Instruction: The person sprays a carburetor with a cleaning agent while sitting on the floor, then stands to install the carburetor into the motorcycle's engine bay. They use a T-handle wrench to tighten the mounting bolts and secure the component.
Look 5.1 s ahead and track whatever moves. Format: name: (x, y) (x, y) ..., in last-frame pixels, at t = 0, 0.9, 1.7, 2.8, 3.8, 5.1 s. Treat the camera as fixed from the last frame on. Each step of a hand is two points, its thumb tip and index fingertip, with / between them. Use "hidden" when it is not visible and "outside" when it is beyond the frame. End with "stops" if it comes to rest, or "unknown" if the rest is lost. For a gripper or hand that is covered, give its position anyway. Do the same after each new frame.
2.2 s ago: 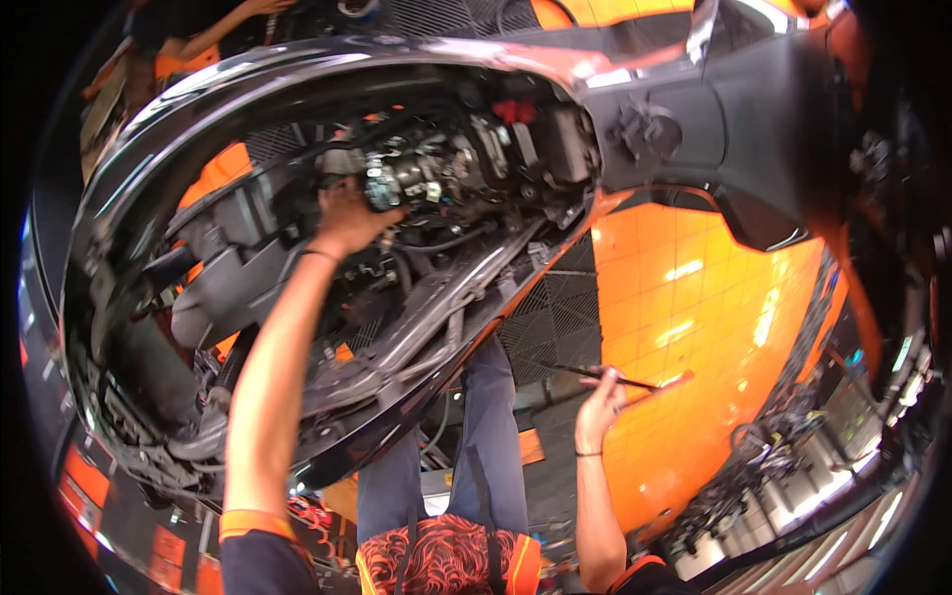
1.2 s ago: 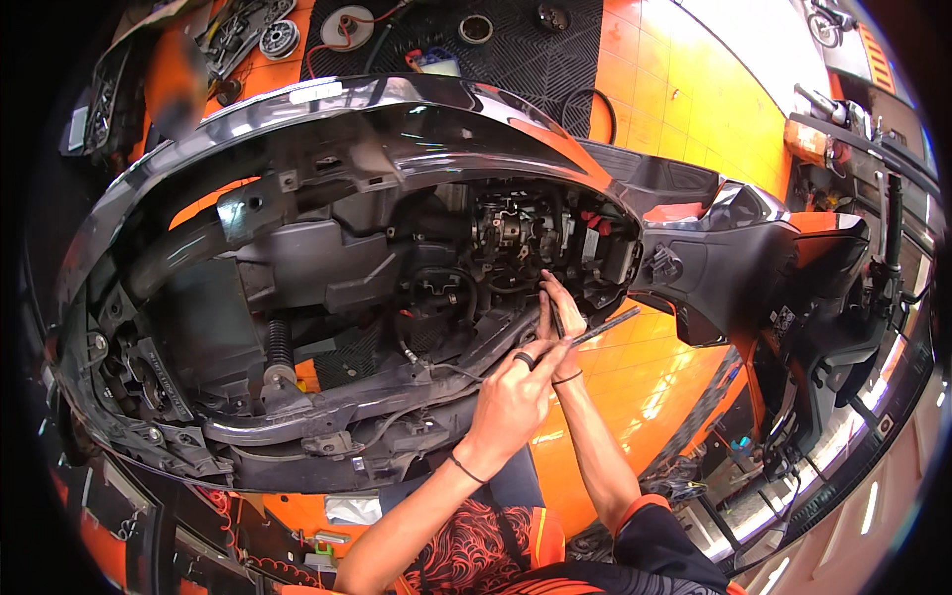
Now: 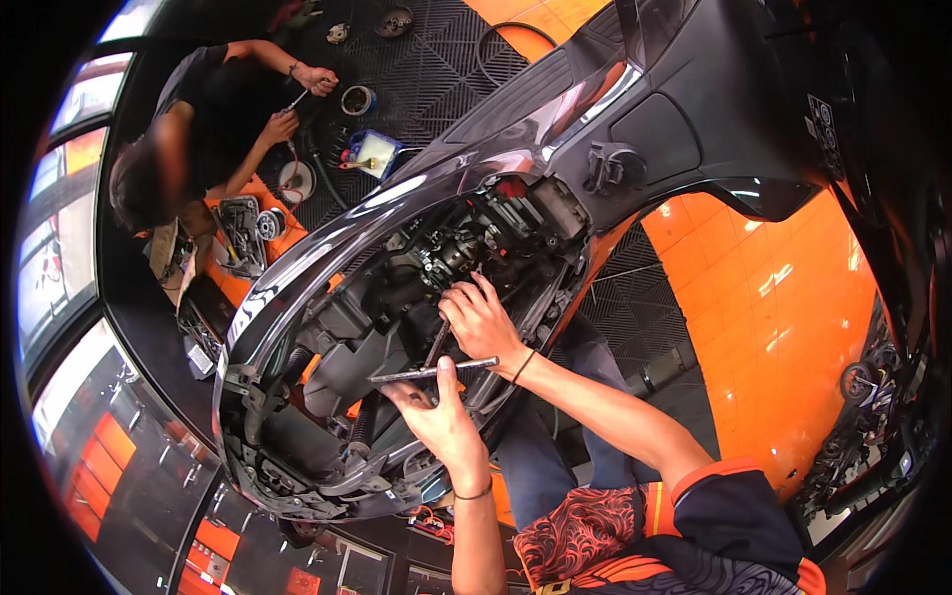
metal T-handle wrench: (430, 361) (432, 359) (437, 342) (428, 351) (425, 337) (419, 377)
left hand: (438, 366)/(382, 372) (447, 365)/(411, 349) (416, 377)/(385, 380) (443, 353)/(410, 335) (459, 343)/(413, 339) (429, 371)/(410, 337)
right hand: (449, 318)/(445, 304) (448, 315)/(444, 303) (449, 303)/(452, 292) (447, 309)/(447, 297) (451, 309)/(451, 300) (436, 328)/(420, 315)

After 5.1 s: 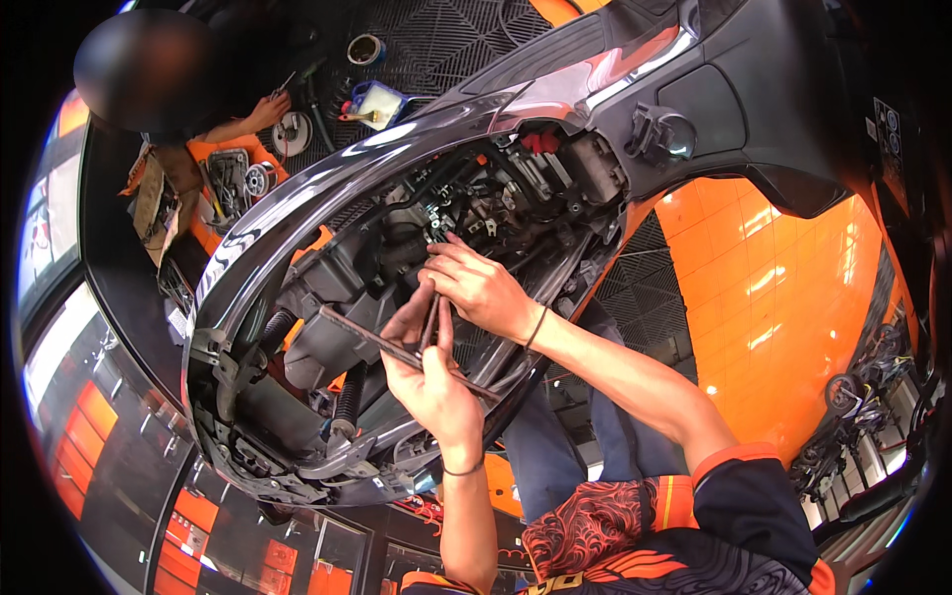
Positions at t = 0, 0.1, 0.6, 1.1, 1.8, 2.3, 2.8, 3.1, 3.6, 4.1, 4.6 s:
metal T-handle wrench: (422, 348) (409, 335) (375, 314) (374, 324) (381, 294) (380, 283) (379, 295) (381, 293) (391, 273) (387, 294) (388, 277)
left hand: (437, 342)/(417, 299) (418, 328)/(400, 287) (386, 312)/(344, 288) (381, 340)/(349, 322) (433, 306)/(424, 295) (381, 307)/(371, 274) (364, 312)/(396, 283) (397, 289)/(375, 256) (398, 305)/(402, 263) (394, 295)/(342, 247) (413, 322)/(422, 326)
right hand: (443, 292)/(426, 275) (438, 286)/(422, 270) (423, 270)/(410, 258) (422, 273)/(410, 263) (424, 251)/(422, 235) (423, 246)/(419, 229) stops

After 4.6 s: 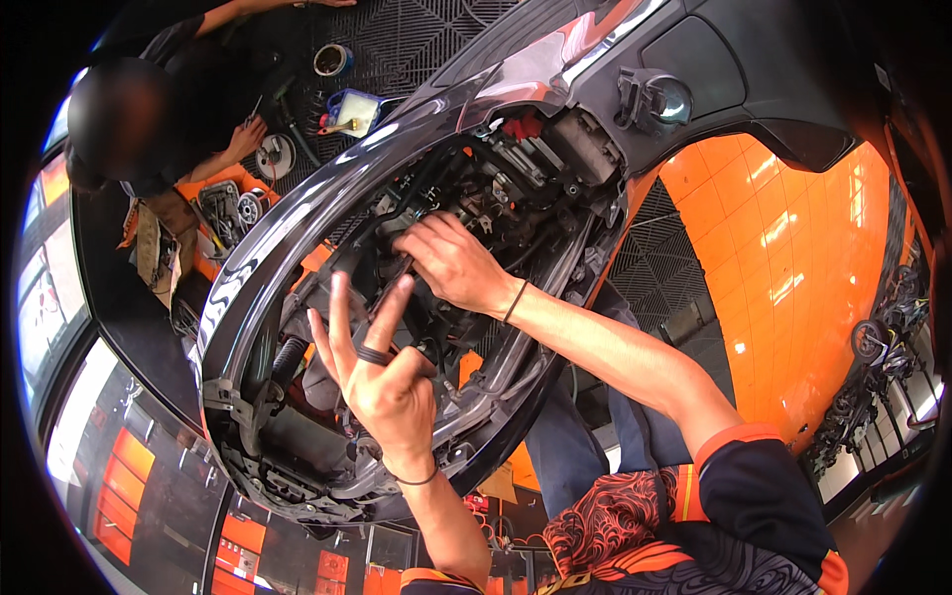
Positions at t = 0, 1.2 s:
metal T-handle wrench: (384, 297) (368, 284)
left hand: (411, 348)/(420, 352) (461, 294)/(348, 280)

